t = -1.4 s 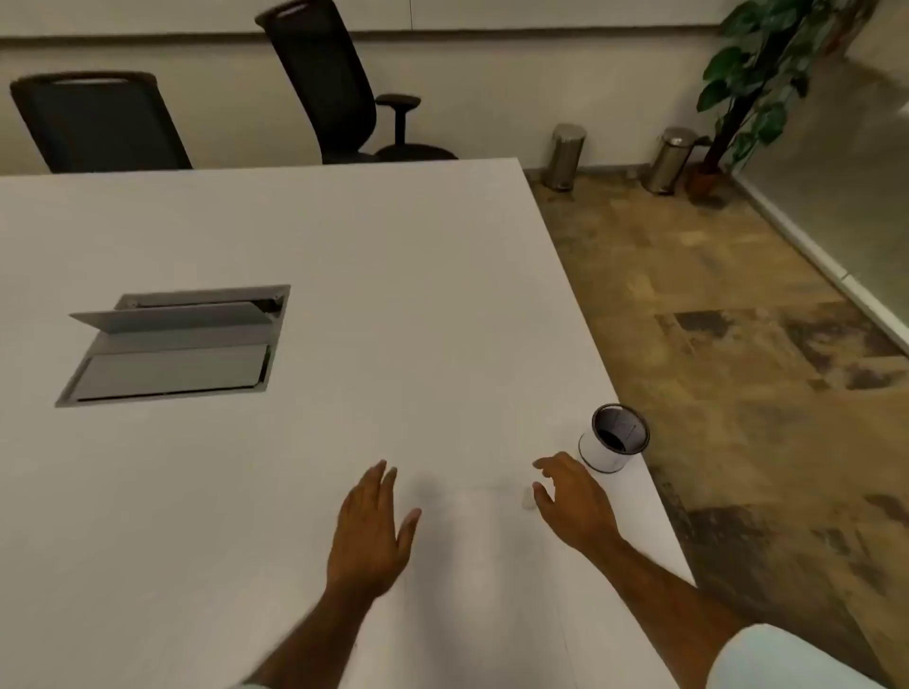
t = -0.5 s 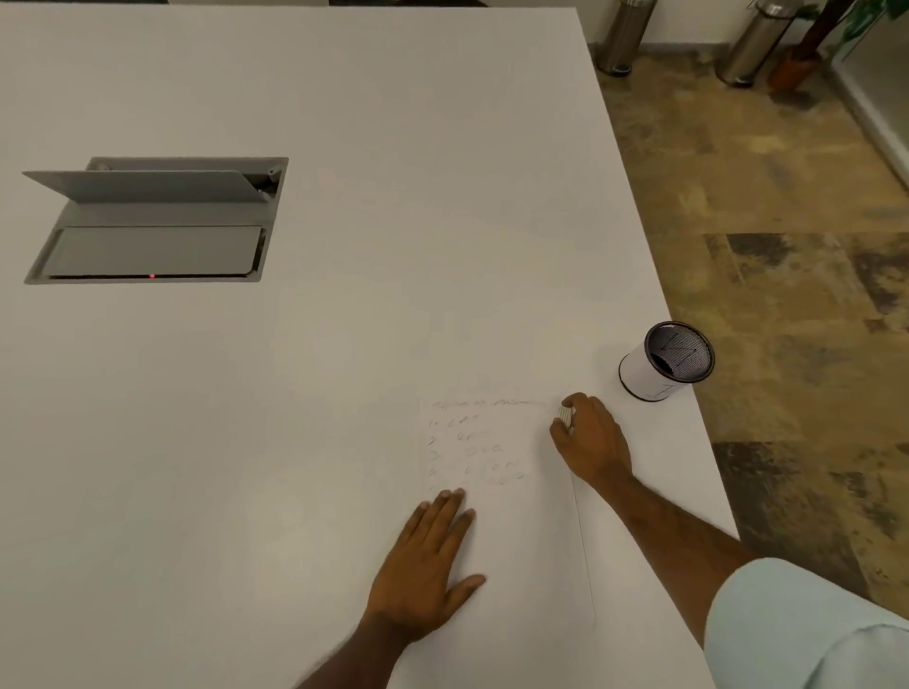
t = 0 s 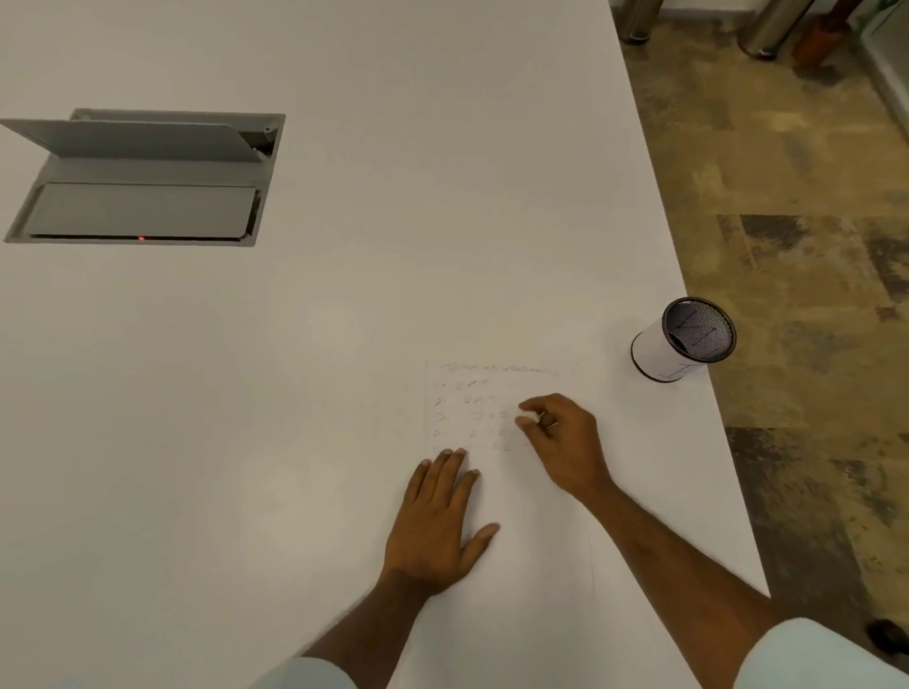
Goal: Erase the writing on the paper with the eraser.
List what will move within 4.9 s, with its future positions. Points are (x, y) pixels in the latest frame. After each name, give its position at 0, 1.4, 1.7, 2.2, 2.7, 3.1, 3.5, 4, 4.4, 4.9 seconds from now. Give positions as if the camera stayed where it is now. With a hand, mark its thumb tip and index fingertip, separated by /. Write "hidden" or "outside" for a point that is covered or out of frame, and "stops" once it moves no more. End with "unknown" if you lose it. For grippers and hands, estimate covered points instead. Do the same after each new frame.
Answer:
small white eraser: (528, 415) (476, 393) (478, 383) (460, 381) (459, 362) (440, 375) (443, 380) (447, 383) (459, 373) (455, 367)
left hand: (494, 520)/(472, 471) (507, 467)/(446, 407) (504, 481)/(443, 419) stops
right hand: (521, 419)/(523, 407) (475, 396)/(476, 392) (475, 385)/(476, 379) (460, 381)/(459, 373) (457, 364)/(456, 357) (445, 376)/(440, 370) (447, 379)/(442, 375) (449, 388)/(447, 380) (460, 373)/(459, 367) (455, 370)/(459, 365)

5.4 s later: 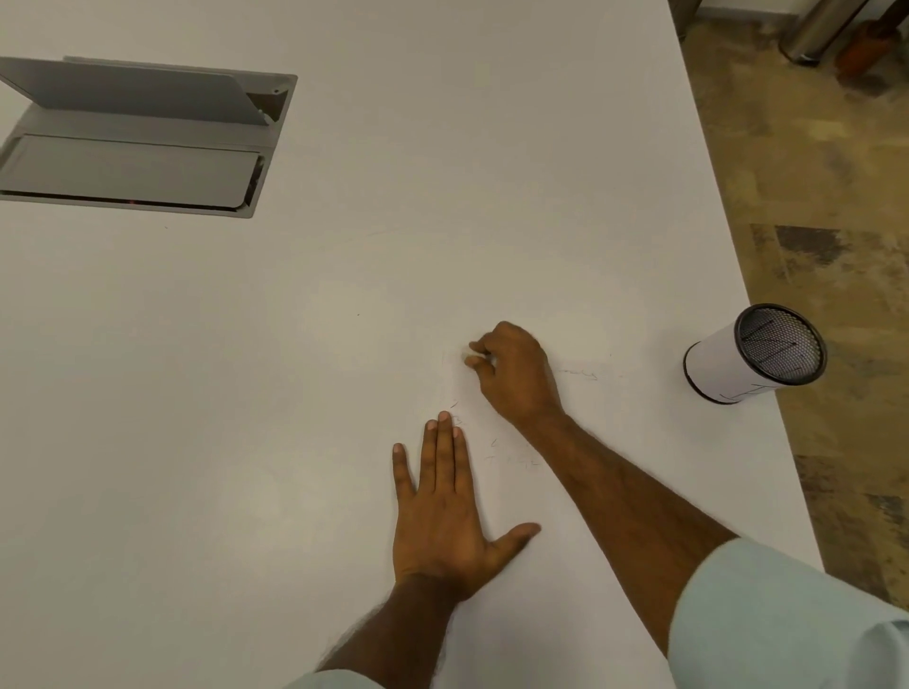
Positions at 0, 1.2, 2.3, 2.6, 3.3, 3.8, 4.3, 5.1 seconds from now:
small white eraser: (474, 354) (485, 370) (516, 347) (520, 375) (531, 349) (506, 368) (493, 380) (507, 364)
right hand: (472, 355)/(477, 354) (484, 370)/(486, 362) (509, 351)/(512, 344) (517, 380)/(519, 373) (524, 353)/(528, 346) (502, 371)/(505, 363) (488, 384)/(489, 377) (500, 370)/(504, 360)

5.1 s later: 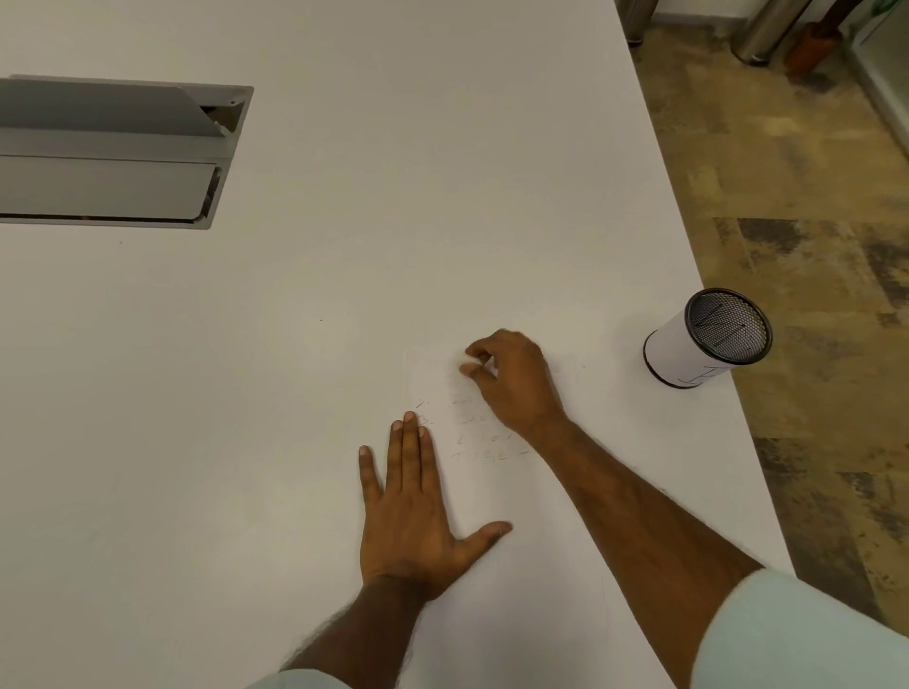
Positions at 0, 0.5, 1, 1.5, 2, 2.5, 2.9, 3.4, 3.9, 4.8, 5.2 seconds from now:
small white eraser: (470, 361) (458, 375) (450, 380) (440, 380) (441, 376) (453, 361) (465, 345) (494, 343) (493, 350) (508, 348) (483, 389)
right hand: (464, 367)/(468, 357) (458, 380)/(460, 374) (447, 381)/(448, 372) (439, 383)/(442, 375) (437, 377)/(440, 369) (451, 366)/(453, 361) (463, 347)/(466, 343) (492, 347)/(494, 342) (492, 353)/(492, 349) (507, 353)/(510, 355) (478, 394)/(480, 386)

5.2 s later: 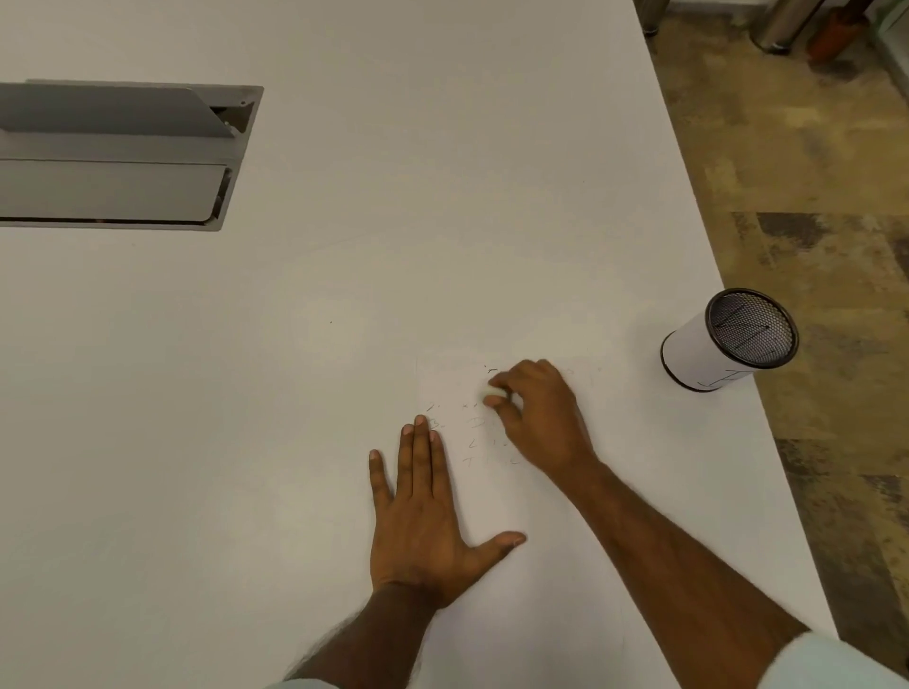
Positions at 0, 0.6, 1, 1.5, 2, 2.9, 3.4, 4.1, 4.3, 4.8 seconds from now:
small white eraser: (494, 392) (499, 380) (529, 394) (528, 357) (530, 343) (534, 367) (524, 376) (542, 345) (567, 350) (558, 344)
right hand: (490, 398)/(492, 389) (496, 385)/(499, 380) (523, 397)/(529, 388) (523, 361)/(529, 356) (522, 344)/(528, 343) (530, 367)/(532, 367) (516, 381)/(521, 379) (539, 345)/(543, 350) (559, 348)/(564, 352) (554, 342)/(558, 344)

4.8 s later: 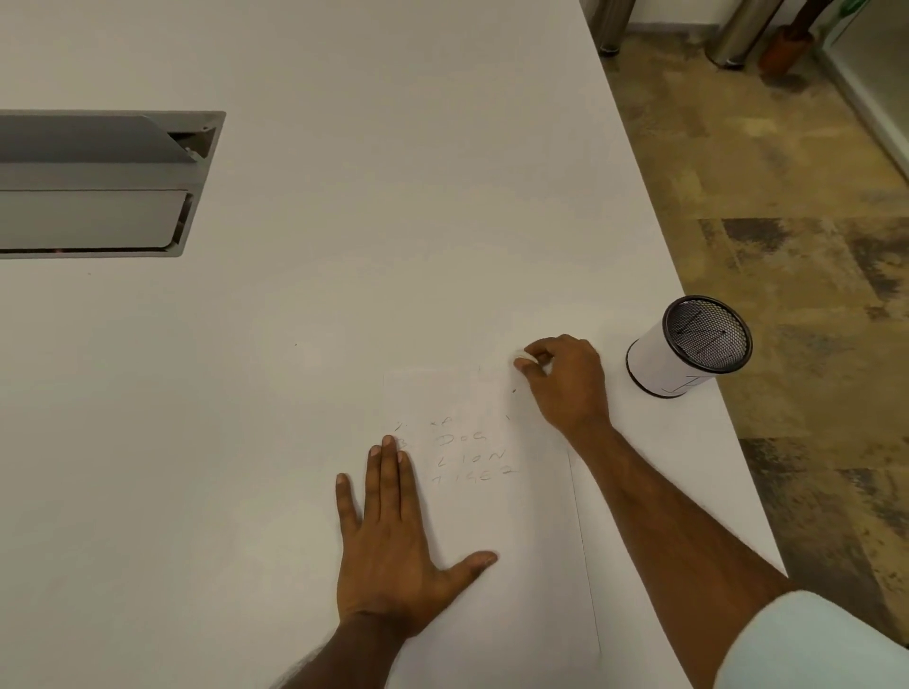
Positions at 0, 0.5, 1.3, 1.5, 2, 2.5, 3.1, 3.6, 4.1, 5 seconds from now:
small white eraser: (524, 357) (527, 359) (544, 374) (539, 373) (524, 393) (506, 409) (521, 414) (489, 398) (483, 379) (517, 357)
right hand: (520, 356)/(524, 357) (524, 359)/(530, 366) (539, 375)/(544, 375) (535, 375)/(540, 377) (519, 398)/(526, 393) (504, 414)/(509, 407) (514, 420)/(521, 413) (486, 401)/(493, 395) (479, 384)/(487, 378) (517, 350)/(517, 334)

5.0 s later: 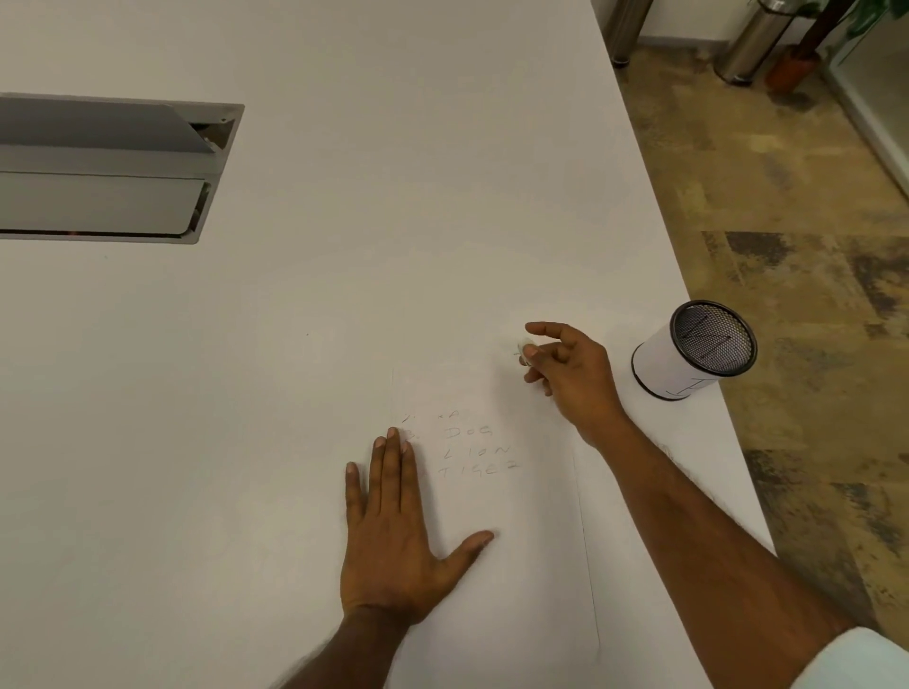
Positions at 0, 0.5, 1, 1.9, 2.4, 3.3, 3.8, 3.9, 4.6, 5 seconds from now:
small white eraser: (525, 354) (528, 352) (524, 353) (546, 346) (538, 400) (464, 406) (462, 385) (456, 392) (469, 391) (453, 405)
left hand: (486, 523)/(408, 441) (461, 521)/(437, 535) (460, 546)/(441, 543) (462, 547)/(442, 548) (470, 554)/(457, 508) (484, 561)/(460, 509) stops
right hand: (527, 347)/(527, 331) (529, 360)/(521, 361) (522, 359)/(527, 375) (535, 349)/(525, 343) (532, 411)/(533, 393) (461, 413)/(463, 401) (455, 387)/(460, 379) (449, 399)/(452, 385) (464, 393)/(461, 383) (447, 407)/(446, 395)

